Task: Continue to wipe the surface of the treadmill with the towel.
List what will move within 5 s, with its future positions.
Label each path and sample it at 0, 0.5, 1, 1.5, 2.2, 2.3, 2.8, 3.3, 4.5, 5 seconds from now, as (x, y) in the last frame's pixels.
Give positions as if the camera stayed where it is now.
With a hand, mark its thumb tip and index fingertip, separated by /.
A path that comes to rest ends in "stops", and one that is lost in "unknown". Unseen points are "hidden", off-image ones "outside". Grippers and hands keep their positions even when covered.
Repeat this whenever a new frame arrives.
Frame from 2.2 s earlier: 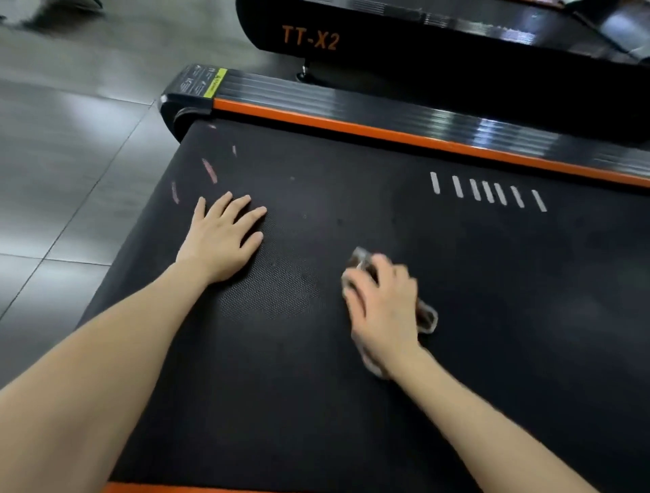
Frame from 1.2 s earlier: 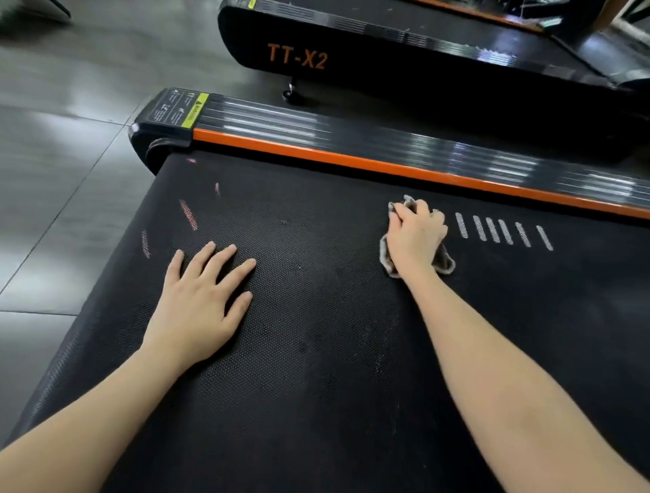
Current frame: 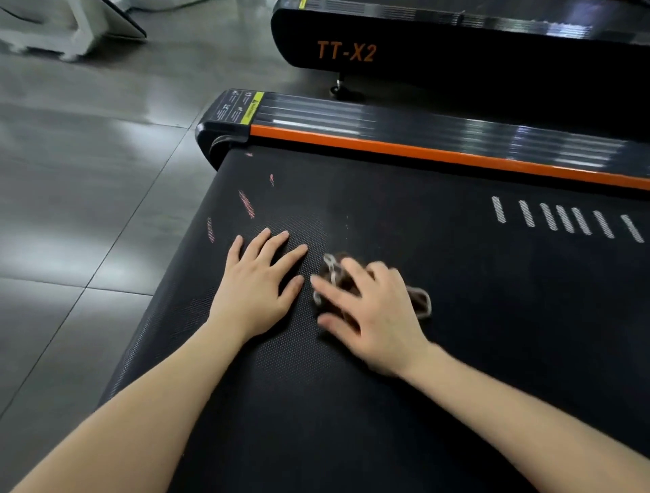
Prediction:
brown towel with light trim: (368, 295) (376, 378) (393, 384) outside (340, 478) (345, 429) (355, 394) (376, 352) (248, 377) (231, 431)
left hand: (301, 275)/(301, 249) (299, 274)/(301, 245) (296, 275)/(292, 238) (221, 381)/(228, 332) (217, 385)/(226, 337) (217, 384)/(226, 339) (222, 379)/(227, 333) (222, 382)/(225, 333) (192, 275)/(167, 248) (192, 278)/(171, 256)
right hand: (321, 309)/(316, 273) (322, 371)/(315, 347) (340, 355)/(339, 339) (454, 458)/(450, 431) (286, 458)/(288, 433) (301, 421)/(297, 400) (306, 387)/(300, 368) (331, 339)/(324, 324) (214, 358)/(224, 316) (202, 400)/(213, 370)

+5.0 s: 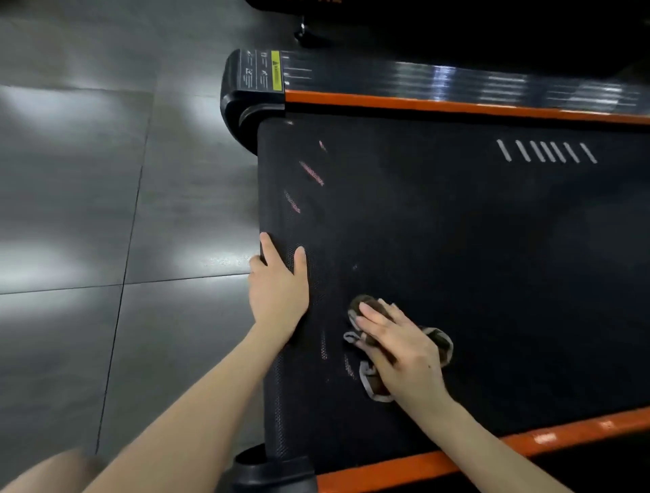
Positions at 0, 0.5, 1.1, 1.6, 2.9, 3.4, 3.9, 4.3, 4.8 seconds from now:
brown towel with light trim: (396, 348) (386, 320) (390, 388) (369, 403) (431, 395) (381, 207) (327, 179) (317, 200) (393, 287)
left hand: (299, 248)/(261, 233) (299, 246)/(261, 232) (297, 247)/(261, 233) (299, 246)/(264, 232) (295, 247)/(262, 234) (291, 246)/(259, 228) (275, 248)/(256, 232) stops
right hand: (363, 334)/(355, 314) (332, 320)/(355, 282) (346, 391)/(348, 354) (323, 406)/(329, 388) (387, 397)/(393, 350) (350, 188)/(362, 173) (300, 168)/(301, 166) (286, 198)/(284, 193) (363, 289)/(355, 277)

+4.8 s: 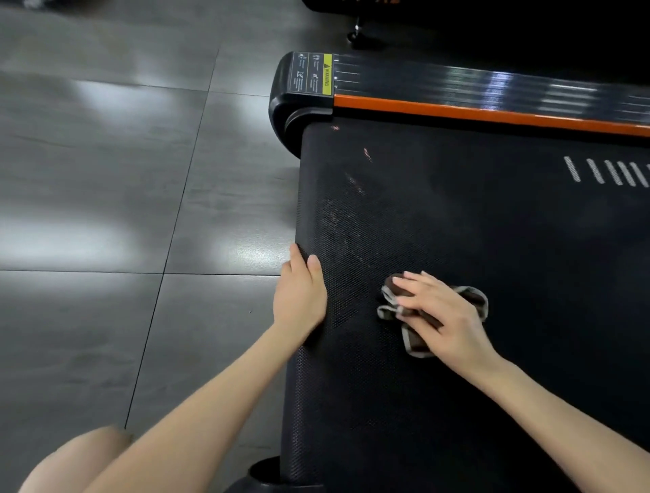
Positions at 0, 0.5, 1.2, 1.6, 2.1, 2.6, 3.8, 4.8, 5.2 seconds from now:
brown towel with light trim: (431, 313) (391, 177) (379, 182) (377, 158) (381, 170) (352, 139) (448, 151) (354, 154) (337, 189)
left hand: (310, 254)/(296, 242) (331, 191)/(304, 175) (327, 191)/(305, 174) (326, 190)/(304, 173) (326, 192)/(305, 173) (326, 192)/(304, 172) (327, 192)/(306, 172) (285, 204)/(299, 202) (258, 214)/(272, 213)
right hand: (398, 311)/(390, 297) (364, 158)/(366, 157) (346, 181)/(346, 169) (346, 147)/(344, 143) (347, 151)/(347, 148) (313, 127)/(324, 109) (425, 131)/(424, 128) (324, 142)/(320, 139) (303, 189)/(299, 193)

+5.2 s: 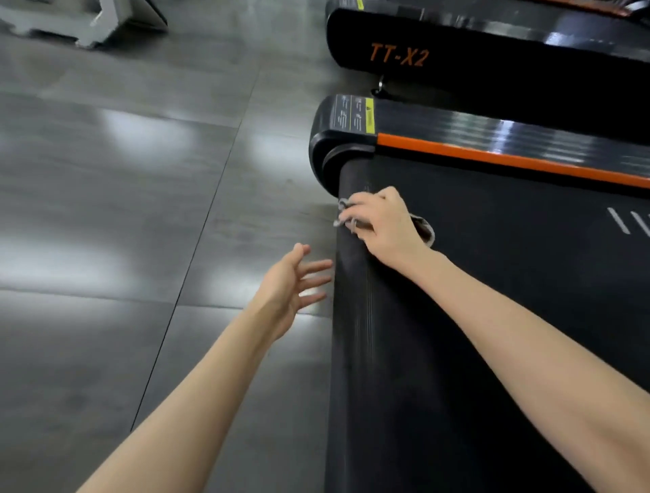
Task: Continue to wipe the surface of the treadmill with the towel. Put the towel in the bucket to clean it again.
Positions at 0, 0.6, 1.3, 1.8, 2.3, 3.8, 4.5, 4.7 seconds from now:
brown towel with light trim: (384, 224) (394, 381) outside outside outside hidden outside outside
left hand: (301, 245)/(311, 246) (304, 273)/(325, 278) outside outside/(481, 488) outside/(270, 458) unknown
right hand: (349, 222)/(341, 225) (362, 403)/(337, 392) (525, 466)/(501, 406) (520, 469)/(495, 410) (417, 467)/(417, 384) unknown

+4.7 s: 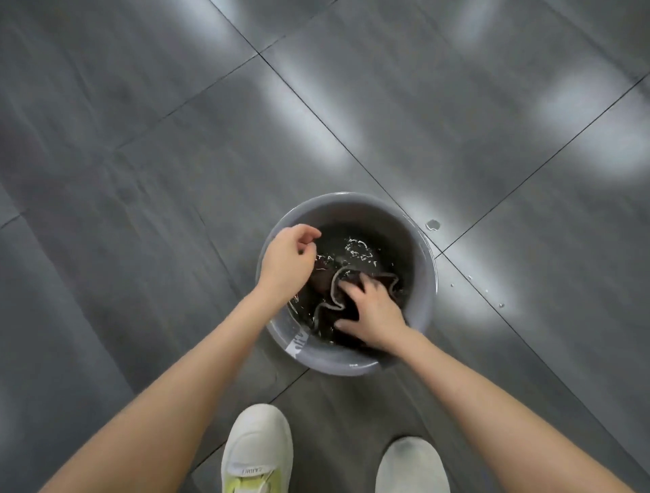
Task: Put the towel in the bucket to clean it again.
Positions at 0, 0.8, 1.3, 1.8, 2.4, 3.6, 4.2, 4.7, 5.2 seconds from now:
brown towel with light trim: (345, 297) (336, 287) (346, 277) (335, 276) (344, 269) (346, 271) (344, 276) (346, 268) (342, 274)
left hand: (307, 246)/(320, 237) (320, 248)/(324, 253) (321, 233)/(347, 253) (315, 244)/(311, 235) (312, 222)/(337, 230) (348, 232)/(331, 217) (346, 233)/(355, 222) (331, 217)/(350, 253) (325, 220)/(327, 259)
right hand: (334, 321)/(339, 279) (339, 277)/(351, 256) (329, 270)/(344, 295) (352, 254)/(360, 249) (325, 267)/(327, 284) (343, 262)/(351, 244) (362, 238)/(331, 237) (373, 238)/(343, 254) (359, 249)/(341, 267)

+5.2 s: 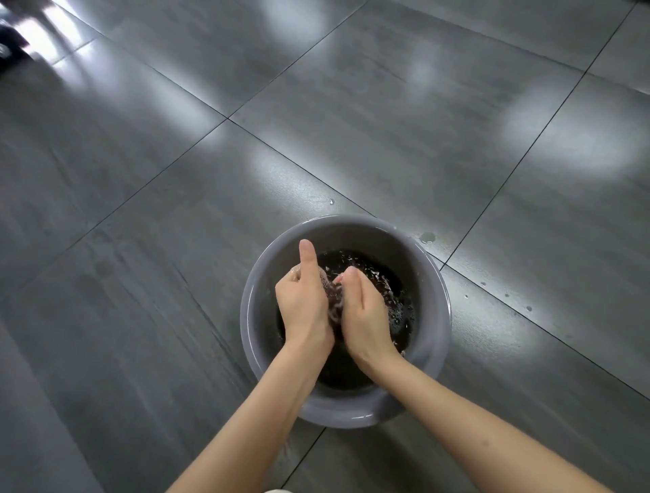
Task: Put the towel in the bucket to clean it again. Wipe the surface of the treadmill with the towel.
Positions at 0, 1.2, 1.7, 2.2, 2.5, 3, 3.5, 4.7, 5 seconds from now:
brown towel with light trim: (333, 297) (347, 303) (341, 303) (356, 294) (530, 227) hidden hidden hidden hidden
left hand: (302, 240)/(312, 282) (326, 254)/(334, 293) (326, 261)/(329, 289) (336, 264)/(321, 239) (511, 118)/(449, 146) unknown
right hand: (346, 265)/(332, 290) (369, 274)/(336, 304) (362, 272)/(334, 300) (376, 260)/(365, 266) outside/(600, 223) unknown

